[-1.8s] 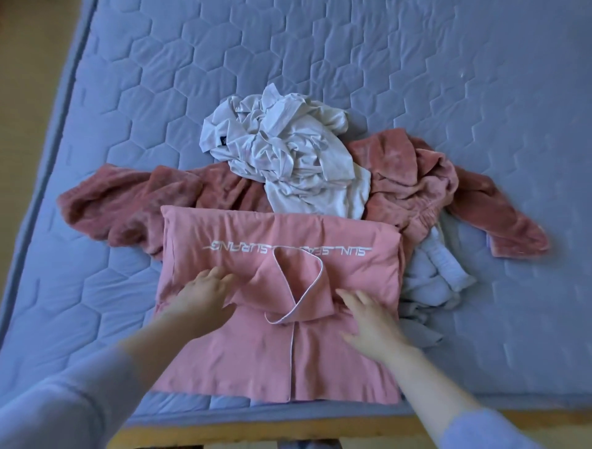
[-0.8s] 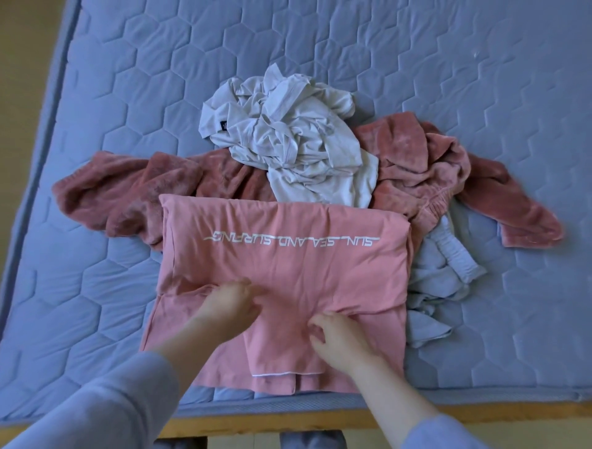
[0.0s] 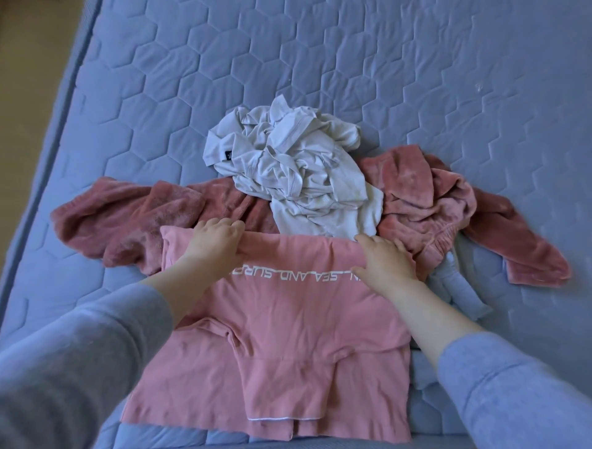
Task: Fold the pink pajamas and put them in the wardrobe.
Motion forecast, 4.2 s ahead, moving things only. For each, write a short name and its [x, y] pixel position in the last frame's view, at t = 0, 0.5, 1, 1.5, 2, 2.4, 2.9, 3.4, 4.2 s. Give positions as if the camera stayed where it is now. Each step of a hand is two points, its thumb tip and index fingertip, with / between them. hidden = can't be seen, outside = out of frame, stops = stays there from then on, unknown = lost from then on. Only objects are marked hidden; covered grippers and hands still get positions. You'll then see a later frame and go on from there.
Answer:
pink pajama top: [280, 329] [283, 332] [325, 336] [329, 340] [312, 350] [242, 345] [207, 320] [199, 315] [222, 310]
left hand: [246, 254]/[238, 235] [299, 247]/[295, 221] [412, 261]/[403, 242] [410, 257]/[404, 254] [393, 251]/[389, 250] [293, 247]/[296, 239] [171, 233]/[188, 229] [172, 231]/[163, 222] [174, 342]/[170, 360]
right hand: [350, 266]/[357, 238] [390, 271]/[396, 258] [406, 308]/[417, 300] [398, 337]/[404, 334] [400, 354]/[420, 367] [300, 359]/[315, 373] [167, 329]/[182, 345] [150, 333]/[154, 339] [205, 375]/[219, 354]

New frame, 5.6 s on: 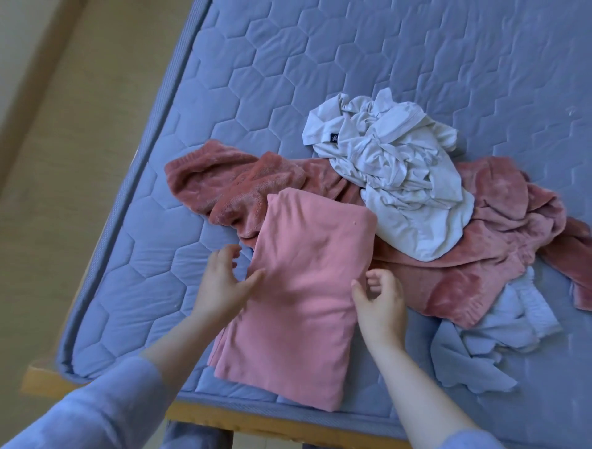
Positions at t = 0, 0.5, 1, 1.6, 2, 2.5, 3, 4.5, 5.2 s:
pink pajama top: [298, 296] [298, 295] [299, 286] [304, 298] [299, 348] [295, 351] [290, 347] [307, 292] [306, 295]
left hand: [263, 270]/[243, 248] [300, 204]/[269, 207] [299, 203]/[280, 191] [290, 226]/[280, 214] [276, 293]/[265, 285] [235, 360]/[244, 353] [236, 363]/[227, 340] [274, 272]/[271, 244] [284, 282]/[265, 270]
right hand: [354, 282]/[365, 276] [346, 242]/[355, 222] [345, 232]/[361, 206] [360, 253]/[377, 243] [368, 327]/[377, 312] [335, 396]/[337, 373] [337, 364]/[356, 362] [350, 288]/[357, 288] [334, 308]/[347, 305]

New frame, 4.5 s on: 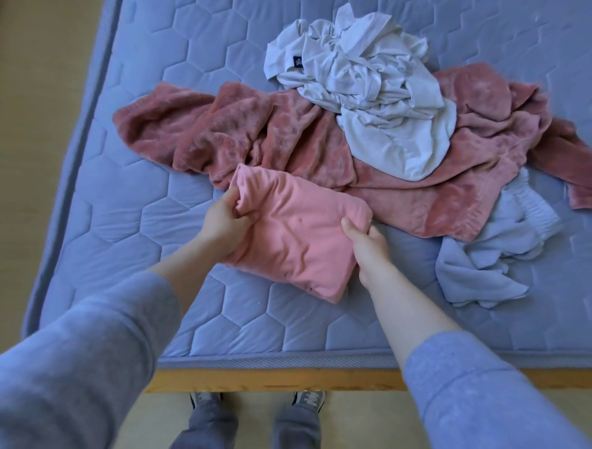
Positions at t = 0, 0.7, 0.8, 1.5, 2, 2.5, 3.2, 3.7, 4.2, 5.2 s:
left hand: [256, 214]/[249, 185] [269, 222]/[248, 218] [271, 230]/[252, 219] unknown
right hand: [341, 219]/[349, 220] [328, 239]/[342, 241] [328, 236]/[341, 245] unknown

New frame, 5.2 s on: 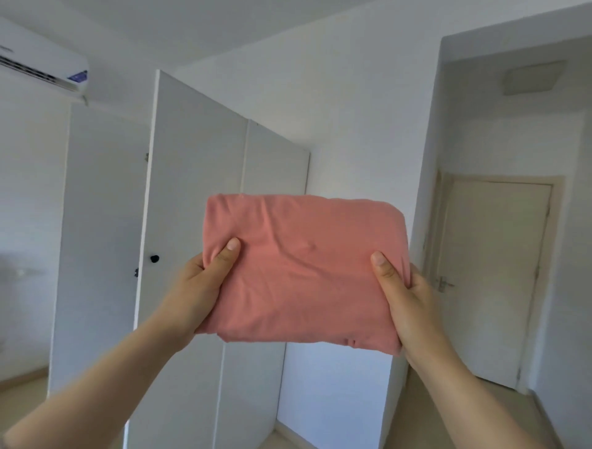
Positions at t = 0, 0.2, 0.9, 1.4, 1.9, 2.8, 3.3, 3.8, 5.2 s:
pink pajama top: [304, 271] [282, 259] [202, 227] [168, 216] [67, 204] [48, 193] [95, 197] [149, 196] [177, 206]
left hand: [237, 242]/[251, 254] [228, 236]/[234, 250] [165, 210]/[164, 223] [137, 202]/[129, 215] [17, 190]/[16, 202] [12, 183]/[14, 191] [70, 188]/[77, 196] [131, 190]/[135, 196] [170, 202]/[174, 200]
right hand: [376, 256]/[369, 258] [340, 244]/[334, 247] [241, 219]/[241, 223] [201, 207]/[199, 212] [109, 196]/[110, 199] [85, 186]/[87, 194] [120, 191]/[125, 197] [165, 189]/[170, 195] [184, 203]/[187, 202]

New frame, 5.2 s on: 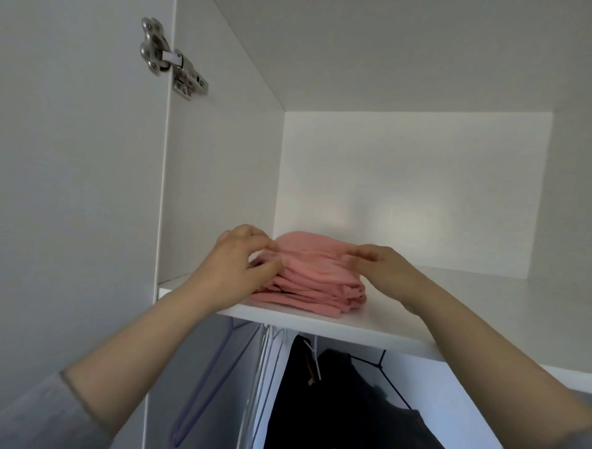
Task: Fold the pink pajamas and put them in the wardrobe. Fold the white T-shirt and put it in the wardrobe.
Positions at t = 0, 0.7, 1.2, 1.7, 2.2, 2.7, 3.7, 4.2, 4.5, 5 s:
pink pajama top: [307, 273] [298, 262] [295, 250] [296, 244] [294, 242] [295, 241] hidden hidden hidden hidden
left hand: [284, 258]/[283, 247] [280, 264]/[271, 261] [275, 254]/[273, 245] [276, 249]/[273, 244] [272, 243]/[263, 245] [280, 240]/[276, 228] unknown
right hand: [339, 258]/[332, 249] [302, 291]/[298, 261] [297, 273]/[293, 251] [296, 263]/[292, 246] [291, 259]/[289, 243] [298, 256]/[302, 233] unknown

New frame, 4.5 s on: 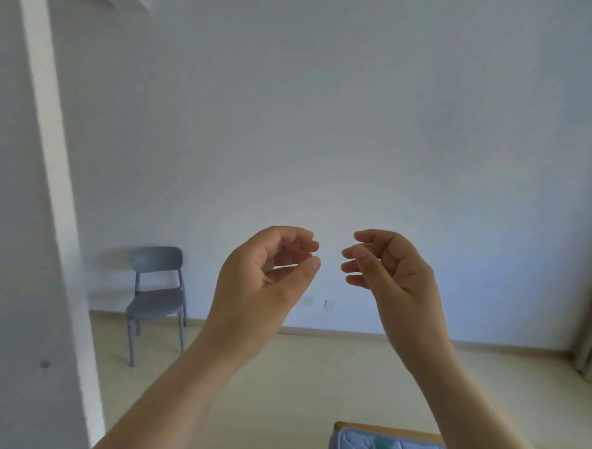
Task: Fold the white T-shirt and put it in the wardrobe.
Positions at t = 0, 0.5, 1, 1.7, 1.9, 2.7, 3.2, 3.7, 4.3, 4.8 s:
left hand: [317, 262]/[316, 241] [346, 252]/[347, 241] [355, 243]/[356, 236] [342, 230]/[343, 226] [355, 232]/[356, 229] [427, 239]/[429, 237] [467, 249]/[470, 246] [541, 269]/[544, 266] outside outside
right hand: [360, 250]/[356, 239] [370, 247]/[370, 239] [380, 241]/[380, 235] [356, 236]/[356, 232] [368, 237]/[370, 234] [438, 248]/[441, 247] [475, 260]/[478, 259] [556, 284]/[557, 283] outside outside

